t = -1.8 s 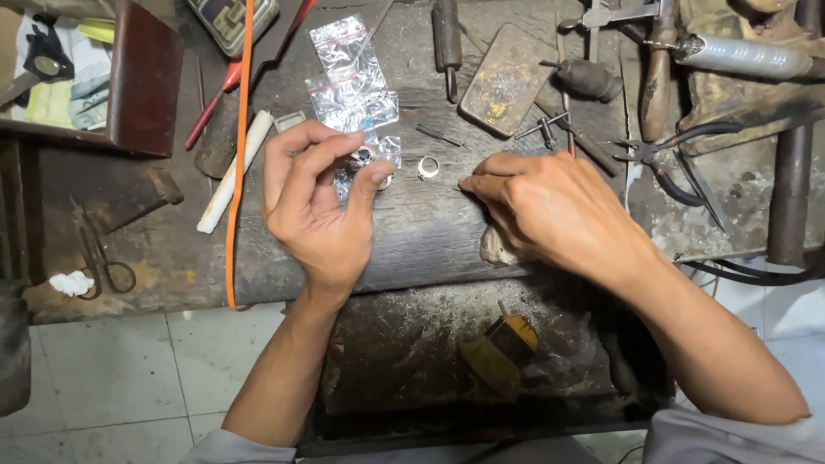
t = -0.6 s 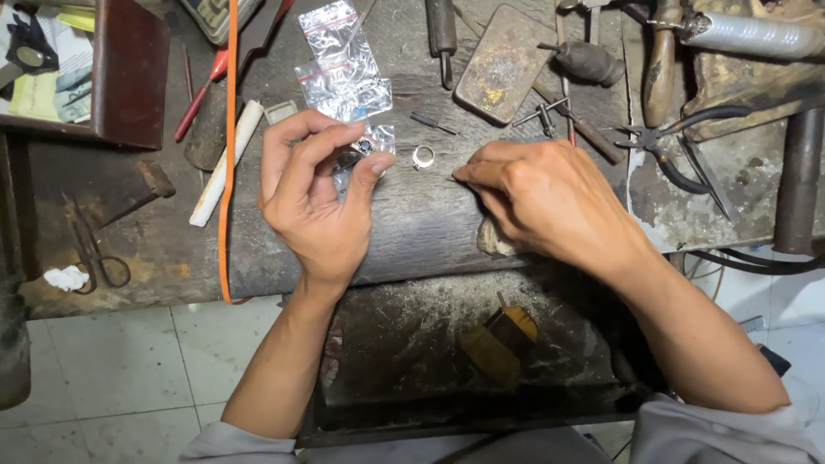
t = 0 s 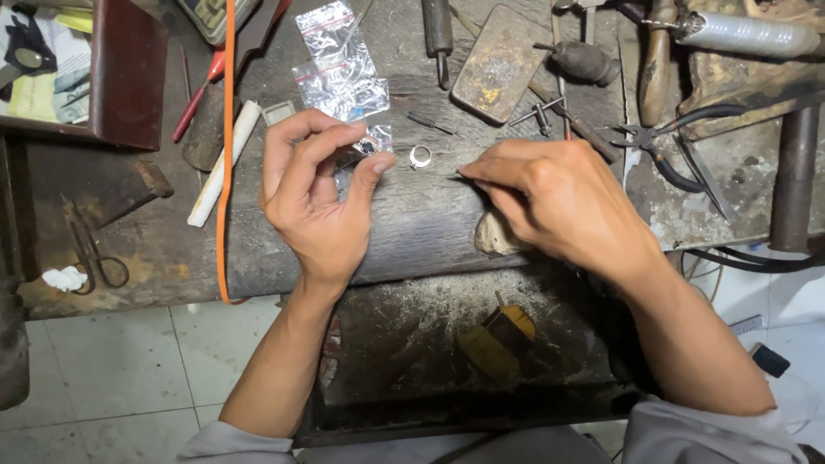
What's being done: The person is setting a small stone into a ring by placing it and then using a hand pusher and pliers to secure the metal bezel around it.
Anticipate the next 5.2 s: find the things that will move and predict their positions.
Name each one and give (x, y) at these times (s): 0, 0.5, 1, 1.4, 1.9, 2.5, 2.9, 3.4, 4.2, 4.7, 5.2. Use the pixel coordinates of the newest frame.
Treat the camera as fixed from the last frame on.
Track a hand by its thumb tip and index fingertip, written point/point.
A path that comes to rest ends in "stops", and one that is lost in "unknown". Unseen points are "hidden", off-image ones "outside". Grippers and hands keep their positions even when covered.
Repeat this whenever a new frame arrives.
silver ring with stone setting: (365, 146) (542, 220) (551, 222) (545, 222) stops
metal tweezers with red grip: (459, 177) (601, 225) (571, 228) (562, 230) hidden hidden hidden hidden hidden hidden (640, 154)
graver with brown wooden knob handle: hidden (566, 188) (566, 188) (566, 188) (566, 188) (566, 188) (566, 188) (566, 188) (566, 188) (566, 188) (552, 176)
left hand: (389, 150)/(365, 129) (563, 234)/(553, 217) (564, 232)/(563, 217) (557, 231)/(558, 219) (550, 232)/(554, 219) (546, 231)/(554, 219) (548, 232)/(554, 219) stops
right hand: (493, 182)/(466, 169) (620, 232)/(611, 219) (596, 234)/(577, 222) (579, 235)/(562, 224) (580, 234)/(559, 224) (578, 231)/(559, 224) (583, 234)/(557, 226) (607, 222)/(586, 209) (605, 127)/(608, 91) (580, 125)/(579, 149) (578, 206)/(560, 166)

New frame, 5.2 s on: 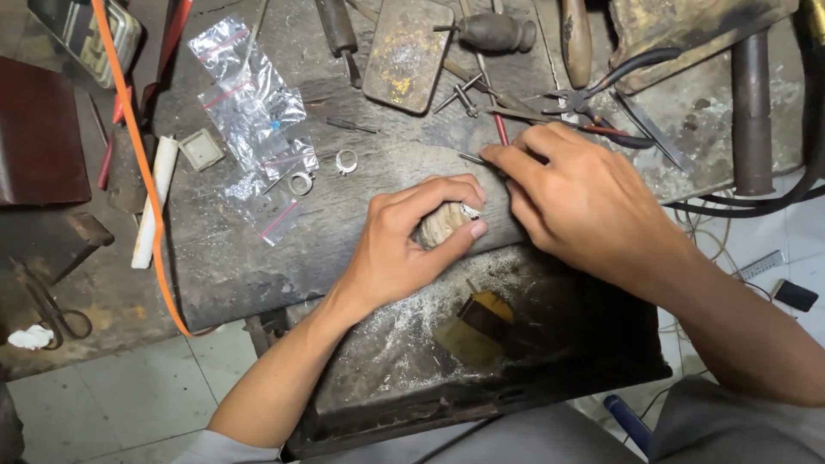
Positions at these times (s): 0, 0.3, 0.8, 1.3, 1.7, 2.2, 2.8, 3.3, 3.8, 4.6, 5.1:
graver with brown wooden knob handle: (482, 160) (483, 157) (537, 234) (535, 244) (535, 243) (533, 238) (526, 240) (522, 249) (519, 248) (518, 249) (538, 246)
left hand: (482, 224)/(478, 205) (483, 226)/(479, 206) (467, 216)/(480, 205) (466, 214)/(481, 206) (467, 211)/(475, 206) (467, 212)/(473, 208) stops
right hand: (514, 187)/(488, 147) (514, 184)/(492, 148) (511, 221)/(494, 208) (505, 224)/(481, 210) (505, 223)/(484, 214) (503, 223)/(490, 221) (502, 221)/(527, 250) (506, 221)/(516, 256) (502, 222)/(519, 252) (504, 224)/(524, 252) (505, 225)/(479, 214)

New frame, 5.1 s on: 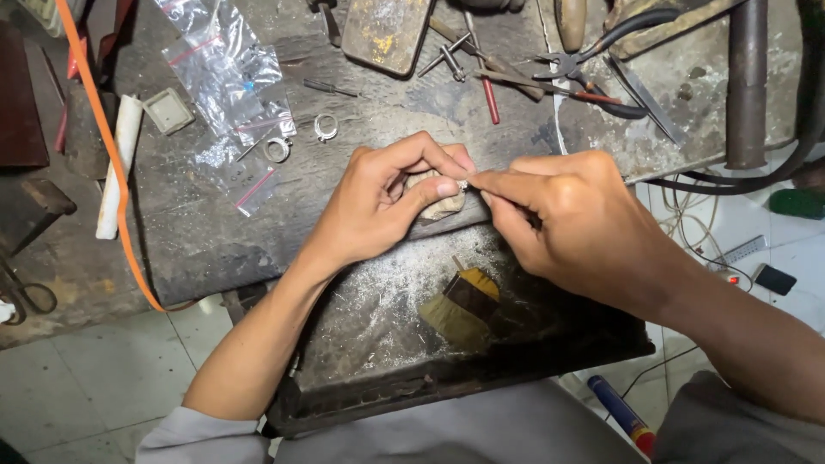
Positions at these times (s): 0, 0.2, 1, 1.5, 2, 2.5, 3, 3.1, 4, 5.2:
right hand: (490, 195)/(463, 183) (486, 193)/(461, 182) (489, 195)/(471, 192) (493, 196)/(466, 191) (494, 191)/(507, 216) (493, 191)/(468, 185) (491, 189)/(472, 186) (491, 189)/(471, 186) (485, 188)/(470, 180) (495, 188)/(481, 204)

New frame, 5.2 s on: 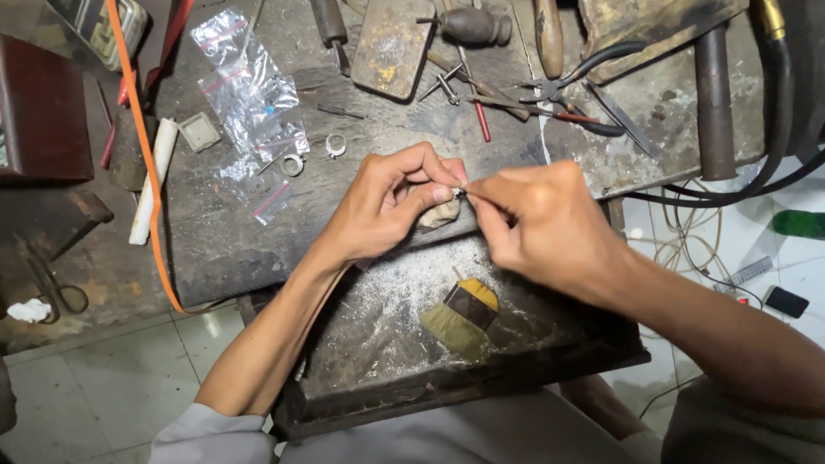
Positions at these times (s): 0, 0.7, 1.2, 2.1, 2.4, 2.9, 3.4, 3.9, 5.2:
right hand: (485, 197)/(474, 212) (485, 199)/(491, 227) (482, 200)/(488, 217) (478, 199)/(456, 192) (479, 198)/(459, 192) (481, 197)/(492, 229) (490, 202)/(493, 222) (503, 198)/(489, 223) (477, 194)/(480, 209)

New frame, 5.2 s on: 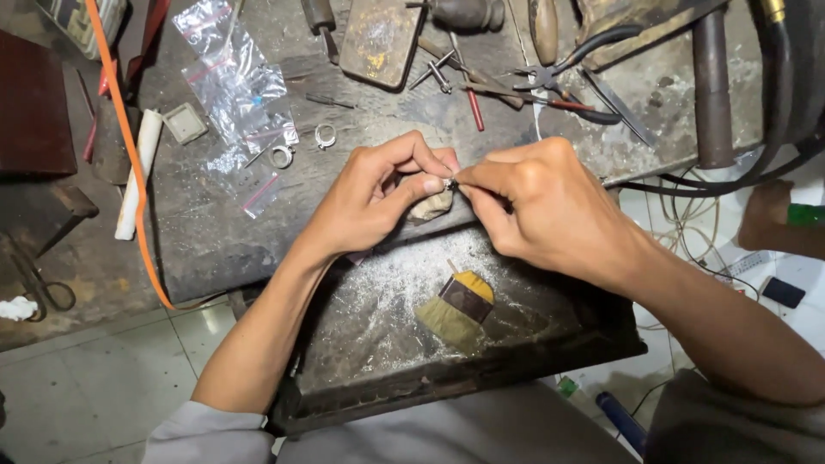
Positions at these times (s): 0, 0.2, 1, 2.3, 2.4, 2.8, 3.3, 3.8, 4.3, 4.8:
pusher with dark bulbous handle: (464, 12) (464, 12) (464, 12) (436, 25) (446, 39) (502, 117) (502, 197) (495, 191) (488, 191) (476, 196)
right hand: (469, 183)/(472, 198) (473, 186)/(451, 182) (473, 183)/(449, 184) (482, 33)/(453, 6) unknown

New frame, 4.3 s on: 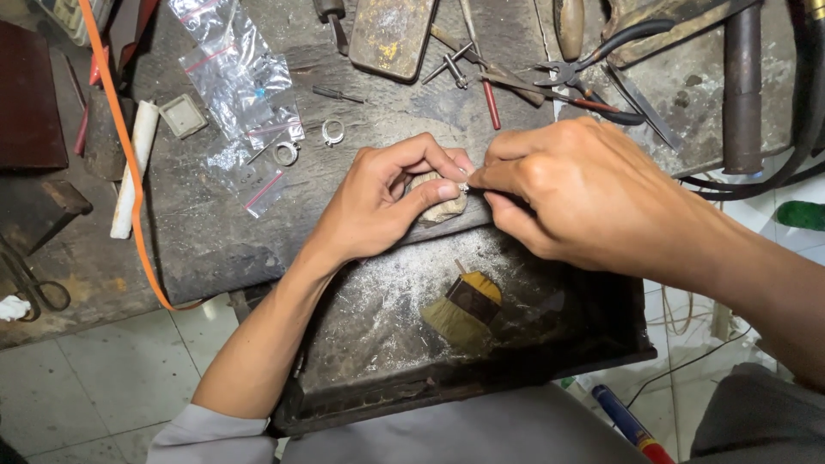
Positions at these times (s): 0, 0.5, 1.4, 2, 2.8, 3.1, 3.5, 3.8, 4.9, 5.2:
pusher with dark bulbous handle: (513, 200) (499, 204) (478, 191) (499, 197) (502, 199) (518, 213) (520, 217) (518, 215) (507, 210) (504, 209)
right hand: (492, 196)/(508, 202) (490, 200)/(489, 194) (489, 195)/(505, 191) (490, 191)/(518, 198) (489, 190)/(511, 192) (492, 192)/(479, 177) (488, 192)/(479, 183) (488, 191)/(478, 183) (486, 189)/(505, 194) (488, 191)/(497, 192)

